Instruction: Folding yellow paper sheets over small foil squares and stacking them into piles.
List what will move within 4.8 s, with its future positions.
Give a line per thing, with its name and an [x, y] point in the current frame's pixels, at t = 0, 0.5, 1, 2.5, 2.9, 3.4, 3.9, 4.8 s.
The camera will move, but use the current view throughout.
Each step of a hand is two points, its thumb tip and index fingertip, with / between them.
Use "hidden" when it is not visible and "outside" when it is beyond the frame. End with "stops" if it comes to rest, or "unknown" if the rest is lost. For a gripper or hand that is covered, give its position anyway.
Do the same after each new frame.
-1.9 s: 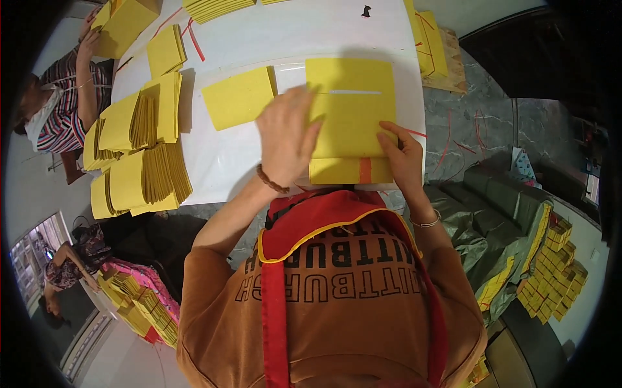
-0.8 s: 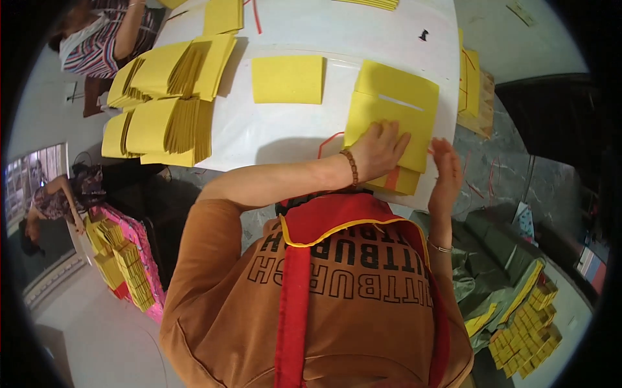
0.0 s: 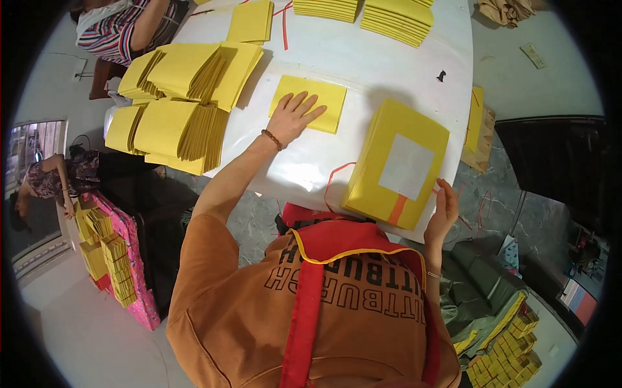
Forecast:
left hand: [302, 117]/[324, 104] [323, 132]/[330, 107] [339, 134]/[343, 109] [375, 190]/[374, 187] [374, 188]/[370, 187] [372, 187]/[368, 187] [370, 190]/[377, 183] [370, 166]/[366, 161]
right hand: [443, 191]/[442, 180] [441, 191]/[444, 180] [436, 189]/[442, 173] [433, 194]/[410, 194] [435, 194]/[410, 191] [436, 197]/[413, 182] [407, 200]/[408, 186] [418, 194]/[425, 179]

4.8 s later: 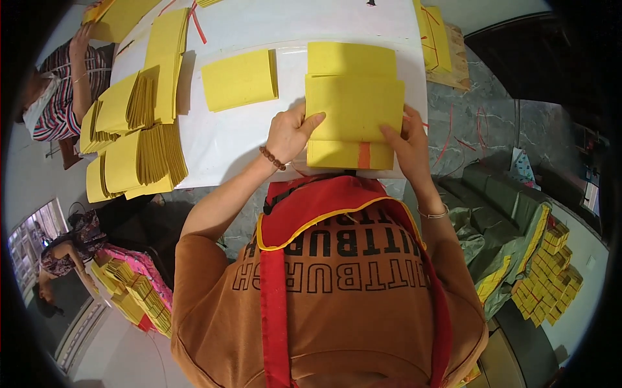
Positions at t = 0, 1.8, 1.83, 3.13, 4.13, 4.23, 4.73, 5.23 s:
yellow paper sheets with foil square: [354, 110] [281, 73] [260, 72] [244, 80] stops
yellow paper sheets with foil square: [351, 153] [351, 153] [351, 153] [351, 153] [353, 100] stops
left hand: [321, 116]/[318, 113] [274, 94]/[287, 66] [255, 92]/[268, 63] [253, 108]/[252, 75] [341, 152]/[344, 146] [340, 148]/[342, 145] [339, 142]/[338, 141] [339, 141]/[339, 143]
right hand: [384, 126]/[387, 108] [415, 135]/[418, 107] [414, 134]/[417, 107] [388, 138]/[385, 123] [396, 124]/[379, 125] [395, 123]/[378, 126] [395, 122]/[379, 125] [410, 122]/[379, 125]

